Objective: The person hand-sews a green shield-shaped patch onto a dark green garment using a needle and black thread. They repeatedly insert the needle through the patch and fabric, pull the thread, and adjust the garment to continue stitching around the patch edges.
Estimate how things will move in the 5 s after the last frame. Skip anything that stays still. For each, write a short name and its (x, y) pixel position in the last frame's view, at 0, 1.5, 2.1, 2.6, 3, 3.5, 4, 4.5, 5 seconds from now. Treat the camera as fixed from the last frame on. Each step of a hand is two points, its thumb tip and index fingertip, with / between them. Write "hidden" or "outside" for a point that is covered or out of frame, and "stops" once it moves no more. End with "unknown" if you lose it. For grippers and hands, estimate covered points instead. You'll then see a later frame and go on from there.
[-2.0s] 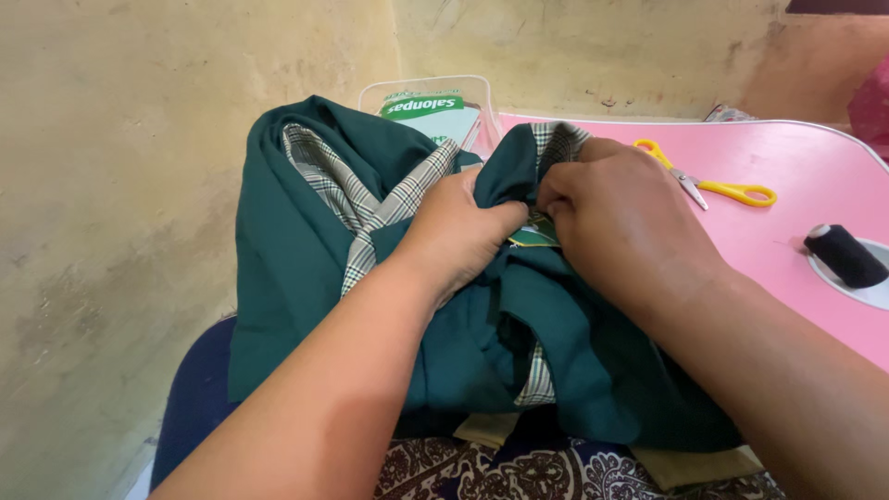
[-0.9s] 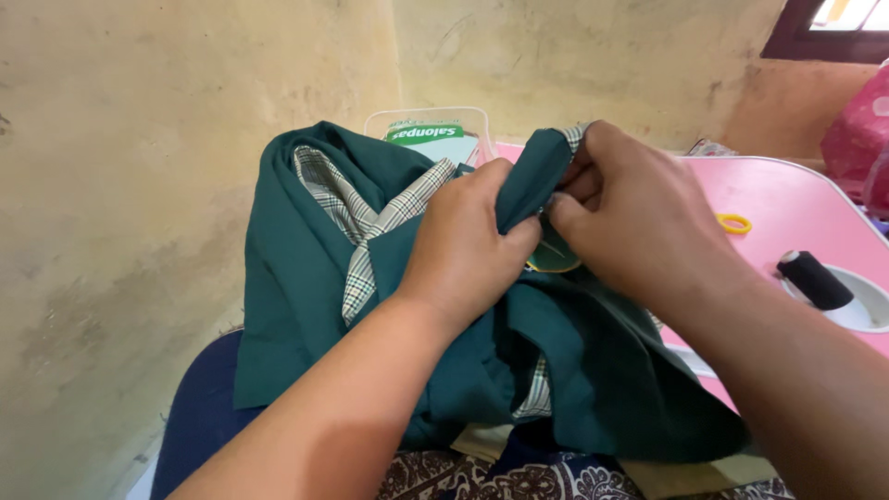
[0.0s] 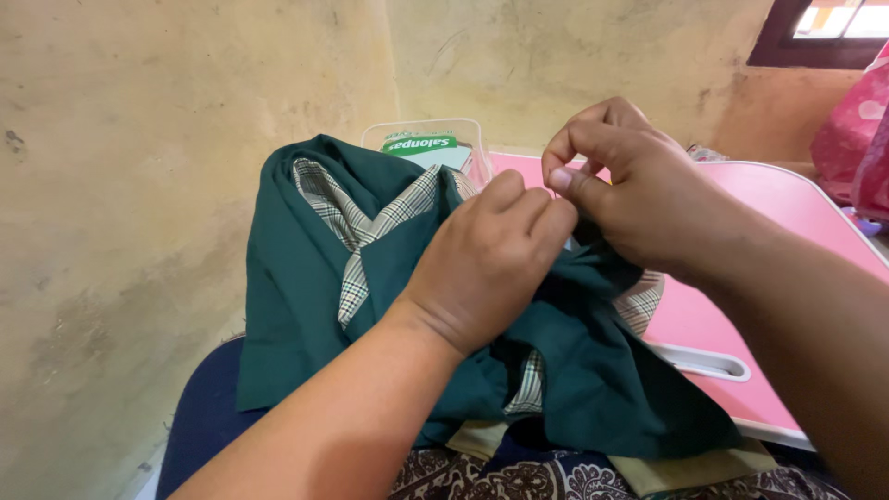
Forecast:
sewing needle with black thread: hidden (565, 149) (578, 203) (587, 244) (601, 128) hidden hidden hidden hidden
left hand: (547, 237)/(555, 221) (532, 263)/(546, 241) (526, 261)/(541, 240) (529, 261)/(544, 237) (531, 260)/(547, 236) (528, 263)/(544, 245) (526, 262)/(541, 242) (521, 261)/(541, 231) (530, 262)/(547, 240)
right hand: (550, 174)/(553, 174) (595, 112)/(596, 119) (647, 116)/(628, 113) (585, 239)/(596, 238) (618, 110)/(621, 116) (719, 50)/(729, 51) (655, 171)/(661, 157) (563, 268)/(564, 231) (573, 258)/(568, 236)

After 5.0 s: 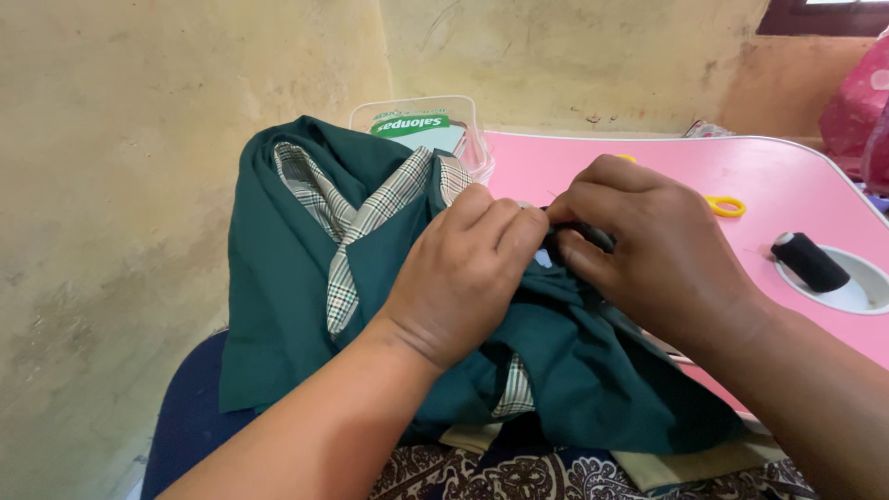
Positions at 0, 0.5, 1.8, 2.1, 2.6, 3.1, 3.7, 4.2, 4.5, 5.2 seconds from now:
left hand: (519, 248)/(537, 224) (517, 263)/(534, 235) (520, 270)/(532, 258) (519, 269)/(533, 256) (522, 278)/(532, 264) (520, 279)/(530, 269) (498, 219)/(495, 208) (503, 226)/(514, 213) (501, 226)/(516, 212) (496, 217)/(512, 208)
right hand: (565, 241)/(559, 218) (604, 221)/(576, 210) (588, 222)/(573, 207) (589, 223)/(572, 214) (577, 230)/(554, 222) (571, 236)/(539, 229) (544, 251)/(561, 156) (533, 165)/(544, 139) (523, 169)/(539, 144) (535, 214)/(546, 185)

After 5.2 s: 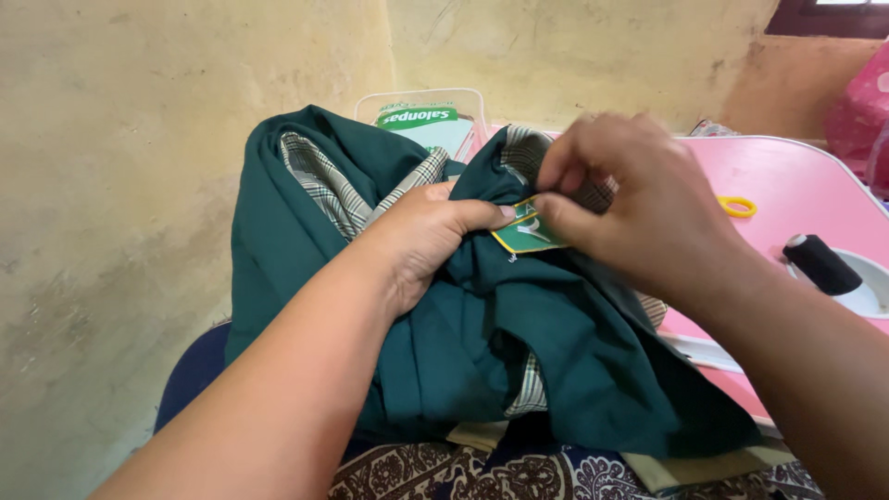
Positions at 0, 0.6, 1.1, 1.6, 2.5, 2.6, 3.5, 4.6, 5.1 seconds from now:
green shield-shaped patch: (528, 229) (514, 217) (516, 217) (518, 218) (524, 219) (516, 224) (521, 220) (530, 223) (532, 224)
sewing needle with black thread: hidden hidden hidden hidden hidden hidden hidden (548, 200) (611, 244)
left hand: (508, 210)/(523, 201) (511, 212)/(513, 223) (510, 221)/(508, 222) (514, 215)/(508, 224) (516, 212)/(512, 213) (516, 213)/(514, 207) (511, 216)/(511, 213) (511, 208)/(512, 204) (509, 208)/(513, 203)
right hand: (548, 207)/(560, 178) (535, 222)/(534, 200) (536, 217)/(535, 208) (534, 219)/(533, 211) (544, 187)/(537, 167) (535, 214)/(533, 191) (525, 182)/(525, 176) (572, 190)/(565, 192) (615, 234)/(615, 226)

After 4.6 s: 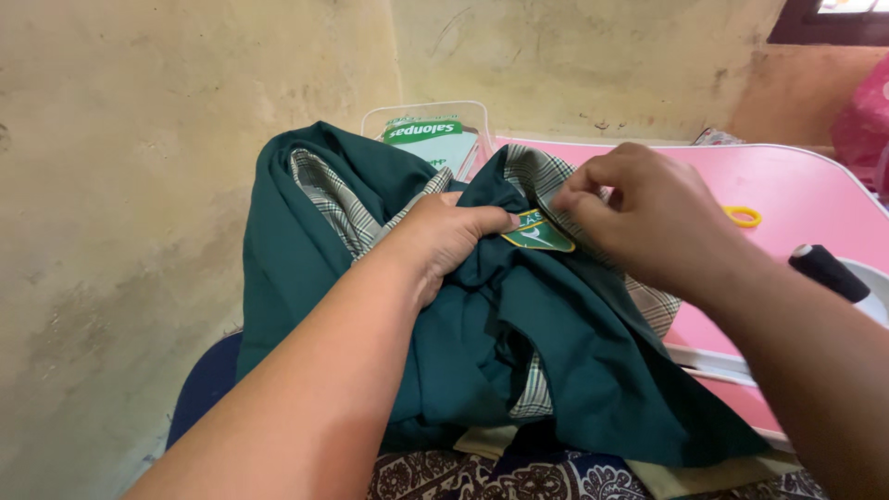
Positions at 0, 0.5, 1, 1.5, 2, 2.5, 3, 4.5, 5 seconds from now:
sewing needle with black thread: (554, 210) (617, 253) (628, 265) (694, 227) hidden hidden hidden (592, 243) (589, 165)
right hand: (577, 200)/(571, 201) (621, 243)/(621, 235) (642, 269)/(641, 260) (700, 224)/(692, 213) (785, 159)/(771, 131) (819, 179)/(814, 171) (684, 73)/(664, 70) (617, 244)/(619, 250) (620, 184)/(617, 190)

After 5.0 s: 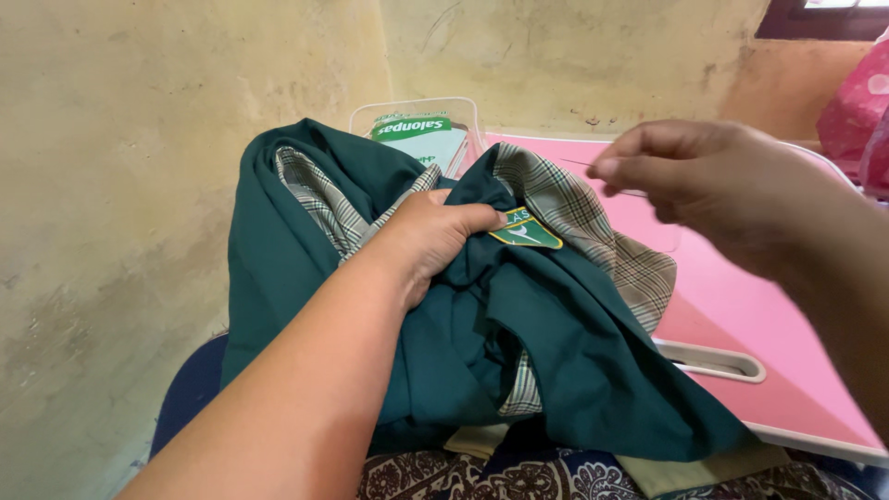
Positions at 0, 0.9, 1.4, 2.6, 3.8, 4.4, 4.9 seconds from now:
green shield-shaped patch: (524, 229) (527, 232) (521, 230) (543, 224) (536, 218) (538, 238) (549, 225)
sewing needle with black thread: (578, 162) (532, 198) (633, 86) (551, 173) (554, 194) (532, 211) (539, 206)
left hand: (501, 217)/(506, 212) (505, 215)/(509, 215) (497, 217)/(505, 213) (516, 196)/(537, 168) (511, 198)/(525, 181) (523, 206)/(532, 195) (518, 206)/(530, 177)
right hand: (609, 181)/(606, 187) (543, 195)/(543, 195) (639, 118)/(647, 123) (569, 165)/(592, 163) (568, 201)/(580, 197) (543, 212)/(557, 208) (594, 173)/(586, 143)

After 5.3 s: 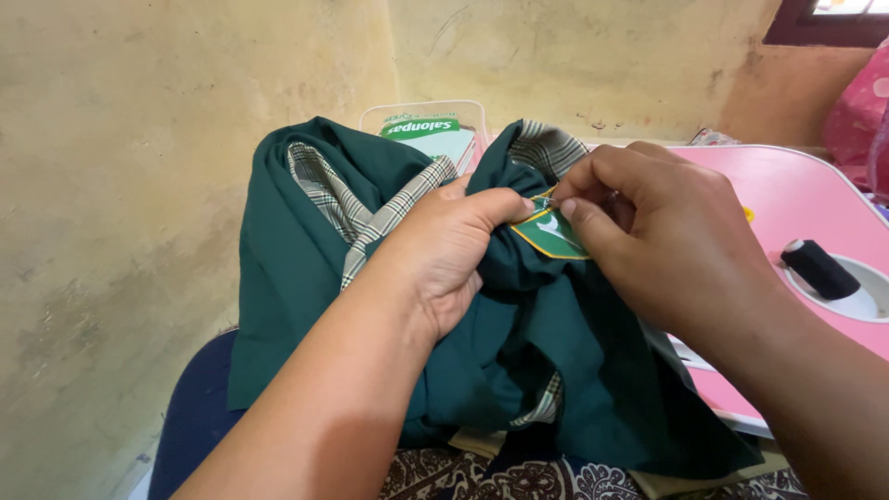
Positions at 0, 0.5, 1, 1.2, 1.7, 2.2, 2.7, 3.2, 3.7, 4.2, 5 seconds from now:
sewing needle with black thread: (550, 201) (547, 207) (544, 213) (545, 214) (544, 221) hidden hidden hidden hidden hidden hidden
left hand: (528, 203)/(540, 173) (523, 205)/(537, 186) (523, 209)/(537, 188) (526, 208)/(536, 188) (531, 214)/(537, 195) (503, 221)/(503, 191) (525, 220)/(513, 182) (534, 214)/(530, 185) (512, 207)/(516, 175) (550, 186)/(572, 162) (529, 205)/(552, 179)
right hand: (571, 204)/(574, 194) (571, 214)/(568, 205) (565, 214)/(563, 203) (563, 214)/(562, 201) (573, 220)/(558, 204) (555, 223)/(552, 205) (549, 218)/(556, 209) (558, 203)/(571, 187) (632, 145)/(633, 138) (571, 167)/(564, 177) (553, 153)/(556, 159)

